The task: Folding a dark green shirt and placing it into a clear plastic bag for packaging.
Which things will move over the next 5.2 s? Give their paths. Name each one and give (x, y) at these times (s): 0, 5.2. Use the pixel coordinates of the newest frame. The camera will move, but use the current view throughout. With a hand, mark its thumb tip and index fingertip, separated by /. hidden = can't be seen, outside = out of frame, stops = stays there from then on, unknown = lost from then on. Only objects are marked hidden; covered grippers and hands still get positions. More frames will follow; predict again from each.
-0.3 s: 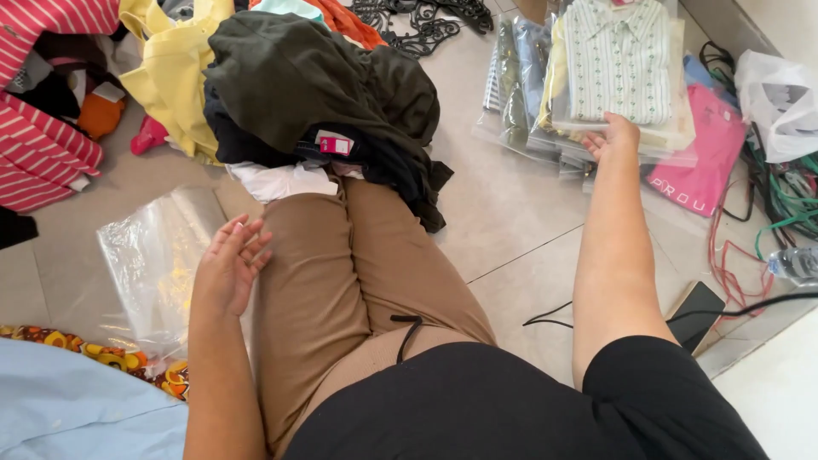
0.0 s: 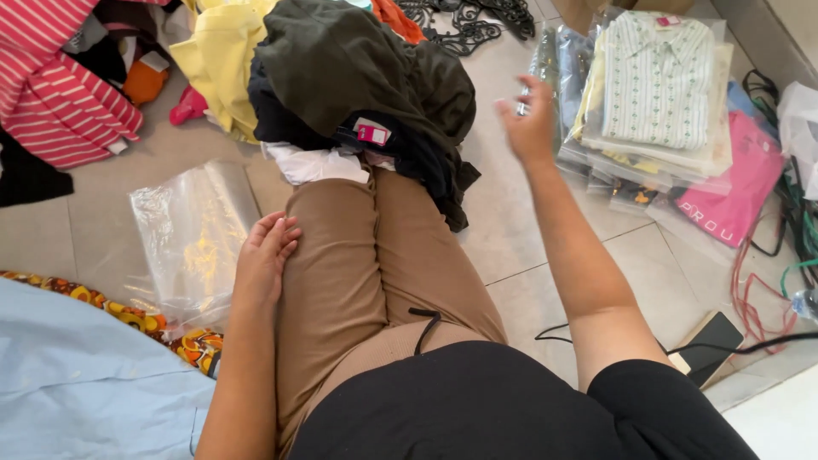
right hand: (521, 122)/(550, 94) (707, 113)/(676, 52)

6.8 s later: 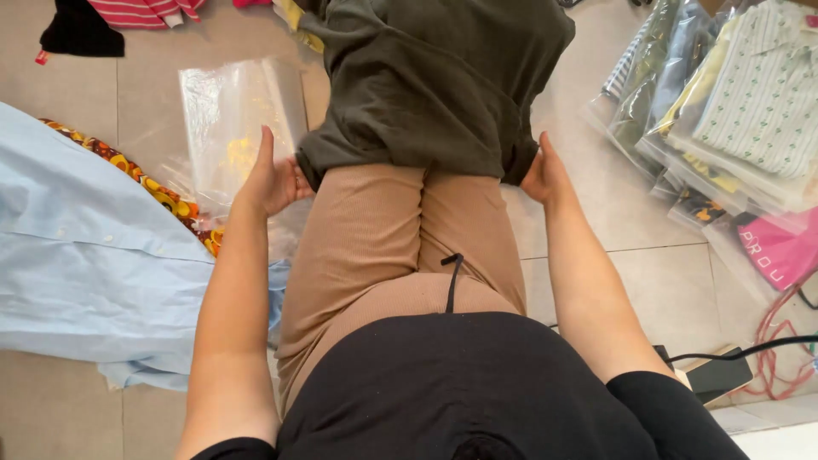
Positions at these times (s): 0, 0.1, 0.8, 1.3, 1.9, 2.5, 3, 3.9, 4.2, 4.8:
dark green shirt: (432, 89) (433, 88) (417, 109) (398, 132) (421, 158) (413, 170) stops
left hand: (258, 121)/(317, 147) (258, 134)/(317, 159) (241, 97)/(255, 95) (123, 182)/(131, 172) (173, 296)/(180, 290) (172, 306)/(183, 303) (309, 305)/(311, 290) (351, 268)/(337, 280) (337, 312)/(333, 313) (260, 191)/(254, 194)
right hand: (549, 124)/(514, 131) (523, 145)/(503, 145) (559, 174)/(552, 162) (634, 133)/(626, 130) (618, 174)/(620, 159) (617, 175)/(617, 175) (527, 198)/(531, 197) (461, 261)/(478, 267) (480, 282)/(491, 283) (459, 186)/(456, 162)

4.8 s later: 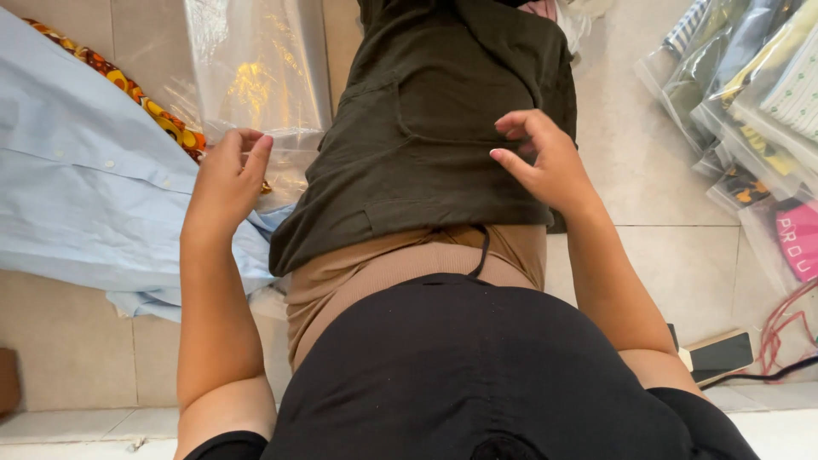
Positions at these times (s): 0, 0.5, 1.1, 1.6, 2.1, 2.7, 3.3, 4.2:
dark green shirt: (441, 134) (436, 125) (447, 128) (438, 134) (455, 126) (453, 137) (458, 127) (456, 131)
left hand: (274, 143)/(266, 145) (280, 194)/(291, 203) (276, 265)/(277, 246) (287, 206)/(283, 220) (278, 218)/(267, 219) (338, 109)/(341, 114) (333, 137)/(350, 96) (286, 158)/(287, 128)
right hand: (494, 162)/(494, 134) (532, 161)/(542, 140) (561, 178)/(567, 165) (562, 180)/(590, 175) (587, 184)/(609, 183) (387, 104)/(392, 65) (382, 131)/(365, 73) outside

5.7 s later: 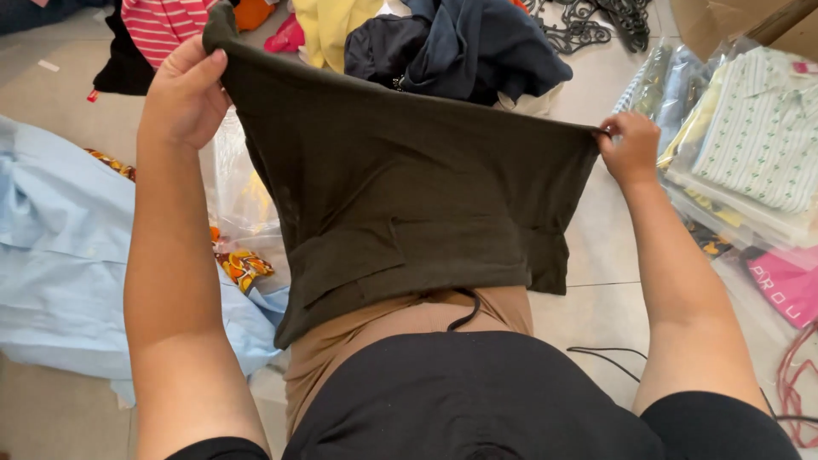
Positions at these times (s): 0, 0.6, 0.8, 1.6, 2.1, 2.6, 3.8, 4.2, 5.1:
dark green shirt: (415, 192) (424, 226) (424, 232) (420, 249) (410, 249) (417, 239) (410, 235) (413, 235) (400, 230)
left hand: (219, 66)/(226, 43) (232, 216)/(241, 198) (219, 236)/(231, 217) (262, 266)/(273, 247) (259, 231)/(264, 224) (299, 222)/(310, 244) (306, 221)/(304, 204) (305, 218)/(299, 213) (259, 186)/(258, 190)
right hand: (597, 138)/(599, 135) (608, 216)/(608, 211) (626, 231)/(627, 227) (416, 237)/(408, 214) (364, 237)/(362, 201) (510, 214)/(518, 200) (532, 213)/(532, 203) stops

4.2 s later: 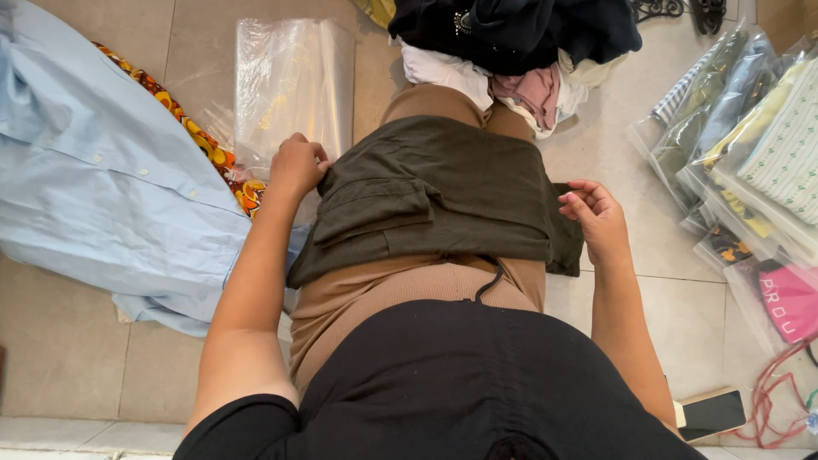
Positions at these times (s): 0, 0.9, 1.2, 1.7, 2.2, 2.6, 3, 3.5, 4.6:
dark green shirt: (435, 198) (423, 190) (431, 190) (429, 199) (436, 197) (453, 194) (467, 179) (442, 175) (470, 190)
left hand: (326, 163)/(320, 156) (286, 119)/(283, 123) (292, 213)/(288, 231) (277, 238)/(263, 233) (368, 198)/(354, 170) (409, 207)/(411, 168) (547, 215)/(551, 195) (557, 181)/(541, 180) (593, 265)/(595, 217)
right hand: (570, 194)/(571, 183) (572, 190)/(573, 179) (580, 189)/(580, 180) (552, 230)/(588, 236) (548, 223)/(569, 228) (597, 218)/(587, 215) (593, 208)/(603, 189) (540, 204)/(547, 179) (622, 209)/(610, 198)

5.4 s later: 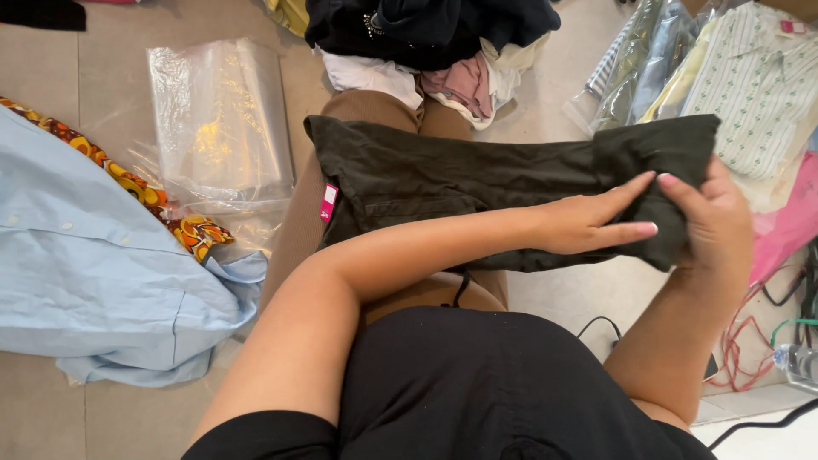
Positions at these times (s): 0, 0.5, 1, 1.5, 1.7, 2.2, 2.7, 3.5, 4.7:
dark green shirt: (498, 185) (408, 168) (394, 191) (409, 186) (417, 155) (421, 159) (395, 183) (408, 178) (408, 178)
left hand: (642, 237)/(652, 178) (358, 166)/(361, 167) (332, 205)/(286, 158) (365, 200)/(366, 185) (333, 155)/(330, 122) (360, 142)/(336, 94) (336, 178)/(309, 166) (271, 199)/(253, 208) (270, 173)/(249, 162)
right hand: (672, 183)/(681, 147) (373, 231)/(365, 138) (419, 209)/(422, 153) (366, 253)/(366, 169) (421, 166)/(408, 148) (508, 73)/(488, 71) (450, 163)/(459, 150) (473, 190)/(475, 140) (389, 152)/(389, 117)

